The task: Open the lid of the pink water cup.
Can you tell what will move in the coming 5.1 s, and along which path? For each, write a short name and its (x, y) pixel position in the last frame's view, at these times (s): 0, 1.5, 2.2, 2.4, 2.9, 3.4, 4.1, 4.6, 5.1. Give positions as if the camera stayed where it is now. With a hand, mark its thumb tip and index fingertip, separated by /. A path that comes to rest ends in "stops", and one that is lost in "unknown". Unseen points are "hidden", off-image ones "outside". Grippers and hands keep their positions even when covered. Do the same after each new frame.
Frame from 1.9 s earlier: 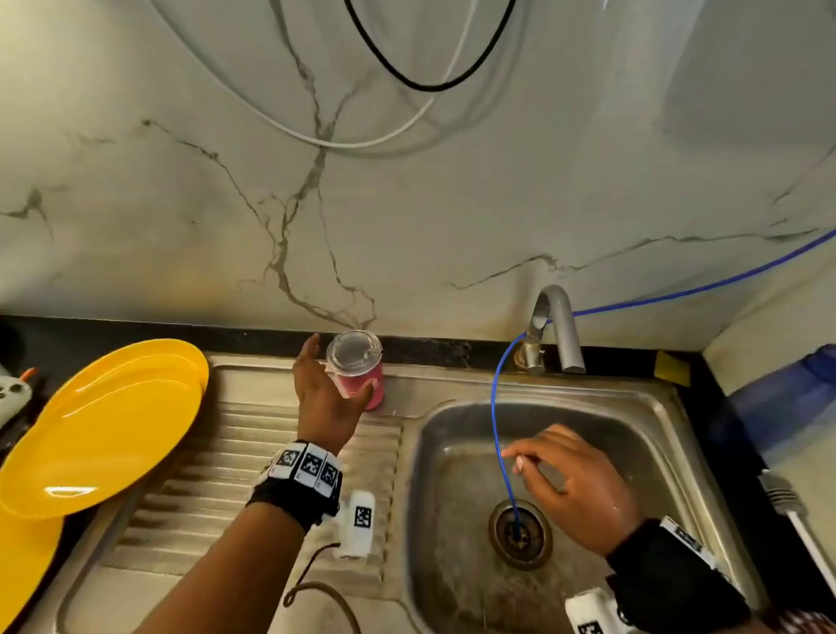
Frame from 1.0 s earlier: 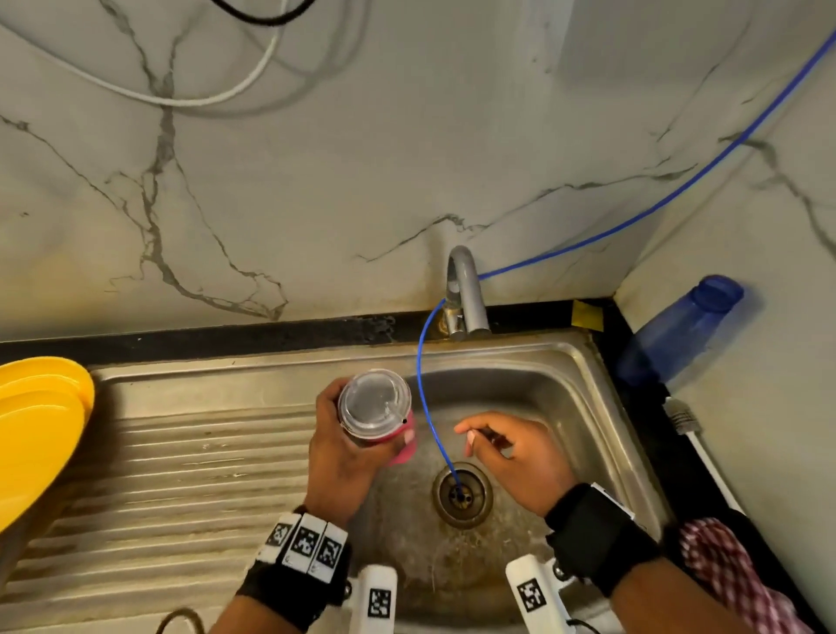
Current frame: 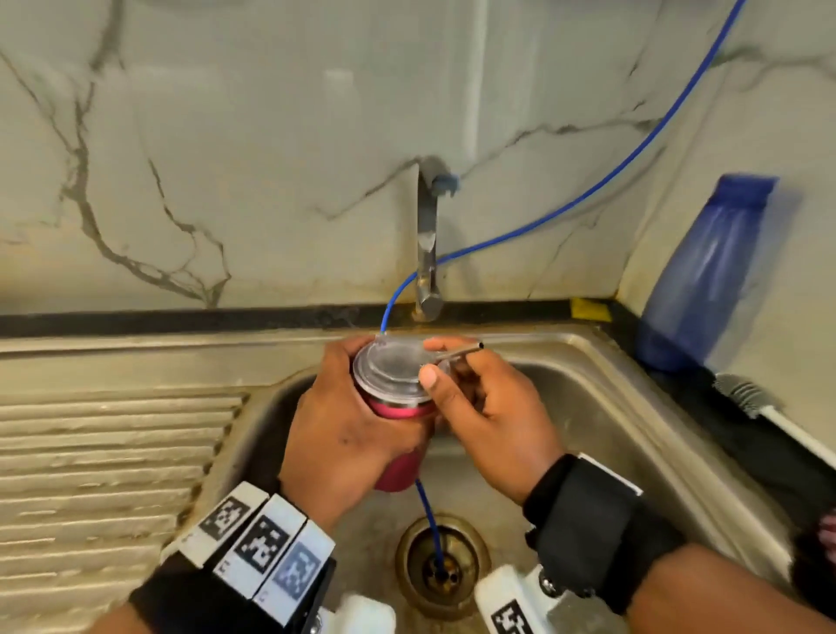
pink tumbler cup: (397, 426) (348, 437) (353, 436) (366, 425) (387, 456) (402, 419) (407, 438) (416, 411) (421, 435)
clear plastic lid: (397, 366) (342, 365) (362, 379) (379, 366) (411, 369) (427, 362) (427, 368) (431, 357) (454, 366)
bent metal straw: (456, 352) (489, 463) (529, 630) stops
left hand: (440, 423)/(385, 346) (398, 418)/(345, 353) (403, 437)/(356, 361) (410, 428)/(372, 349) (419, 439)/(404, 349) (453, 442)/(424, 359) (446, 453)/(437, 370) (458, 438)/(431, 363) (459, 448)/(448, 385)
right hand: (431, 373)/(427, 355) (470, 367)/(482, 373) (431, 415)/(437, 421) (397, 360)/(409, 356) (376, 391)/(403, 356) (380, 370)/(411, 335) (393, 393)/(393, 344) (379, 368)/(403, 340) (427, 332)/(421, 314)

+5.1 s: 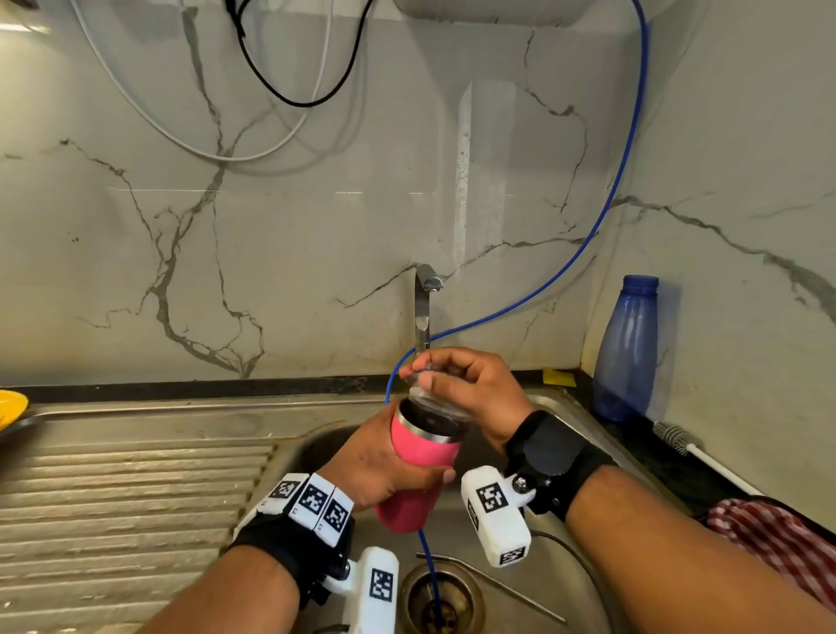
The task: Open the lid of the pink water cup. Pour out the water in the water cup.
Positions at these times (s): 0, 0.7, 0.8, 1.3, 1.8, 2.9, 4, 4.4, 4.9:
pink tumbler cup: (419, 463) (402, 454) (401, 456) (394, 451) (410, 430) (446, 423) (438, 421) stops
clear plastic lid: (440, 397) (490, 480) (494, 527) (499, 561) hidden hidden hidden hidden hidden
left hand: (449, 471)/(439, 424) (439, 463)/(410, 406) (437, 466)/(407, 407) (433, 466)/(400, 402) (439, 413)/(400, 388) (364, 412)/(363, 411) (367, 422)/(367, 419) stops
right hand: (422, 378)/(418, 366) (479, 466)/(485, 476) (491, 523)/(499, 530) (474, 452)/(470, 449) (397, 449)/(416, 393) (448, 464)/(450, 385) (444, 459)/(437, 382) (443, 456)/(434, 381) (443, 452)/(431, 380)

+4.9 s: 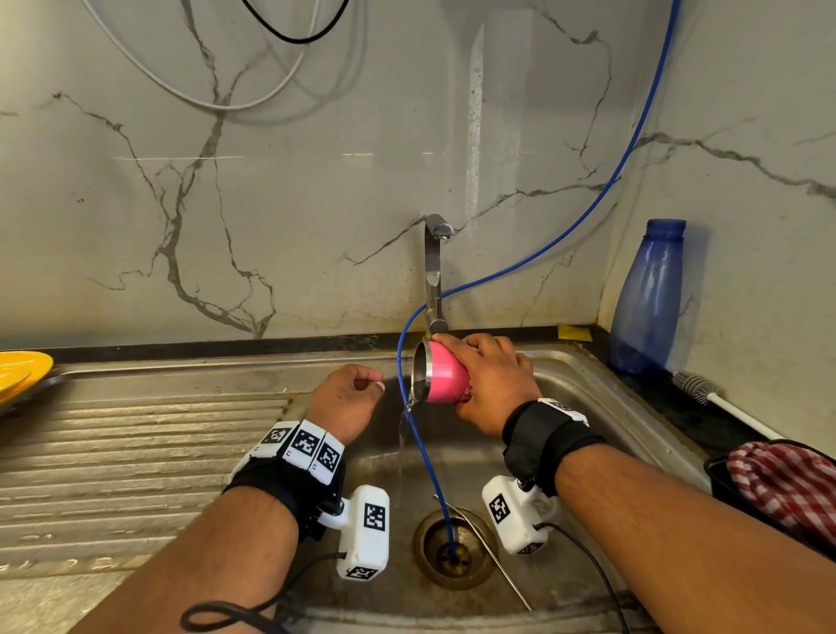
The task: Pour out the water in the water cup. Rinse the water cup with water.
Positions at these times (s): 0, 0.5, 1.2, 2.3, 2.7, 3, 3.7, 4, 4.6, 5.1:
pink tumbler cup: (449, 373) (449, 372) (450, 369) (468, 387) (456, 367) (456, 399) (463, 389) (461, 392) (452, 392) (451, 392)
left hand: (379, 380)/(380, 374) (377, 382)/(380, 375) (378, 386)/(382, 377) (380, 385)/(384, 377) (388, 378)/(393, 370) (390, 380)/(396, 370) (417, 319)/(430, 285) (406, 335)/(444, 289) (407, 333)/(447, 284) (415, 324)/(434, 287)
right hand: (455, 404)/(443, 333) (455, 401)/(439, 331) (458, 395)/(426, 329) (470, 406)/(445, 343) (445, 400)/(468, 340) (439, 420)/(466, 362) (445, 400)/(480, 354) (443, 402)/(478, 357) (433, 401)/(466, 358) (432, 402)/(464, 358)

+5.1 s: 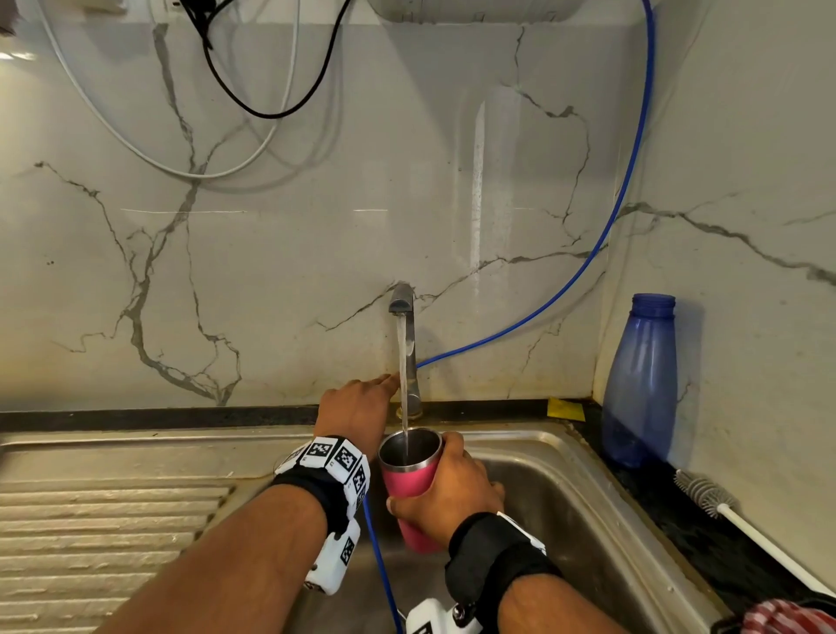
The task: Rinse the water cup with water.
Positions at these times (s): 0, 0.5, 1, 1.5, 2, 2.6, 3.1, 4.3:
pink tumbler cup: (414, 486) (408, 489) (411, 484) (414, 478) (419, 499) (417, 504) (408, 449) (417, 497)
left hand: (379, 403)/(403, 360) (372, 417)/(387, 362) (366, 413)/(377, 366) (352, 412)/(384, 365) (356, 414)/(384, 367) (377, 414)/(404, 347) (375, 426)/(368, 415) (372, 481)/(351, 408)
right hand: (388, 500)/(433, 443) (385, 507)/(426, 444) (384, 507)/(422, 440) (414, 446)/(428, 457) (410, 447)/(429, 478) (399, 525)/(416, 463) (422, 420)/(428, 441) (388, 531)/(423, 460)

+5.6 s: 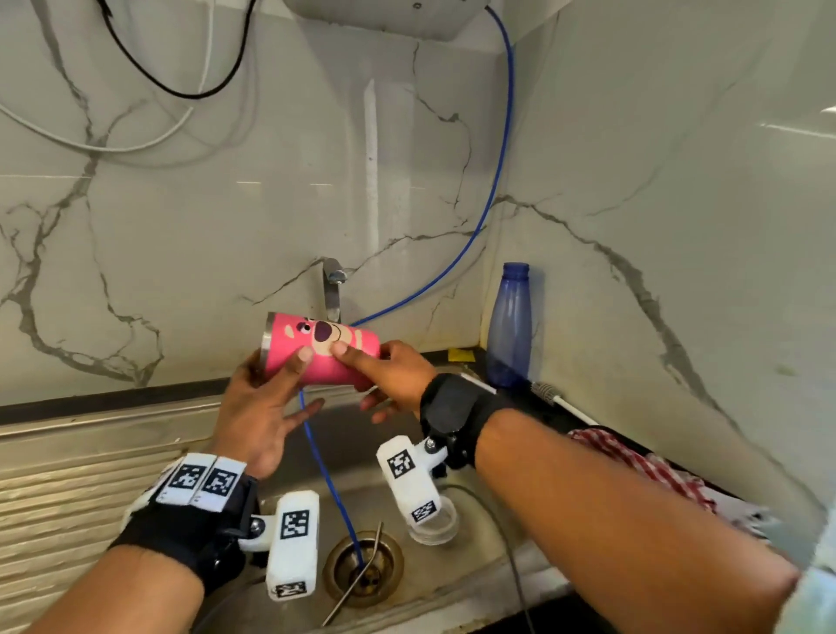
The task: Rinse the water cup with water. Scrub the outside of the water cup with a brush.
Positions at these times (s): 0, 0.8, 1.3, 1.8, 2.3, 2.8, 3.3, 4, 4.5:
pink tumbler cup: (320, 350) (350, 393) (349, 395) (339, 396) (320, 385) (266, 384) (242, 396) (272, 401) (266, 401)
white and grey bottle brush: (588, 420) (588, 420) (579, 411) (588, 361) (581, 322) (361, 331) (351, 418) (376, 383) (365, 389)
left hand: (305, 356)/(291, 345) (367, 402)/(323, 348) (366, 407)/(324, 348) (360, 403)/(315, 350) (335, 378)/(296, 342) (234, 341)/(271, 352) (199, 355)/(255, 369) (242, 349)/(284, 378) (241, 353)/(280, 377)
right hand: (333, 350)/(356, 366) (579, 411)/(596, 397) (573, 412)/(582, 398) (559, 342)/(572, 343) (550, 282)/(570, 284) (334, 278)/(331, 287) (304, 415)/(308, 417) (343, 357)/(340, 359) (320, 376)/(327, 383)

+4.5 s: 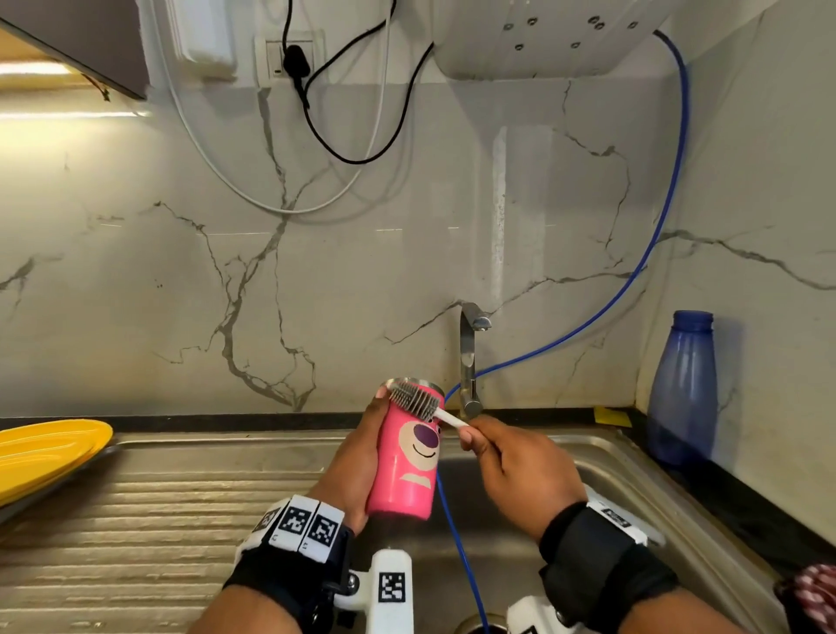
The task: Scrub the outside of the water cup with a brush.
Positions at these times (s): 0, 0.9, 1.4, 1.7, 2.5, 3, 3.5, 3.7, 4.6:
pink tumbler cup: (408, 450) (392, 450) (387, 450) (406, 459) (401, 458) (400, 455) (423, 469) (429, 466) (409, 456)
white and grey bottle brush: (507, 450) (491, 477) (482, 486) (521, 455) (493, 472) (494, 476) (530, 449) (534, 444) (510, 492)
left hand: (389, 397)/(421, 424) (371, 398)/(404, 422) (375, 396)/(409, 430) (381, 398)/(422, 428) (379, 398)/(423, 432) (379, 398)/(424, 432) (409, 404)/(435, 439) (415, 403)/(438, 437) (406, 402)/(427, 438)
right hand: (466, 433)/(470, 439) (457, 468)/(464, 475) (446, 489)/(443, 485) (479, 439)/(478, 441) (452, 470)/(450, 477) (457, 473)/(455, 475) (488, 429)/(484, 442) (499, 419)/(492, 431) (470, 483)/(468, 501)

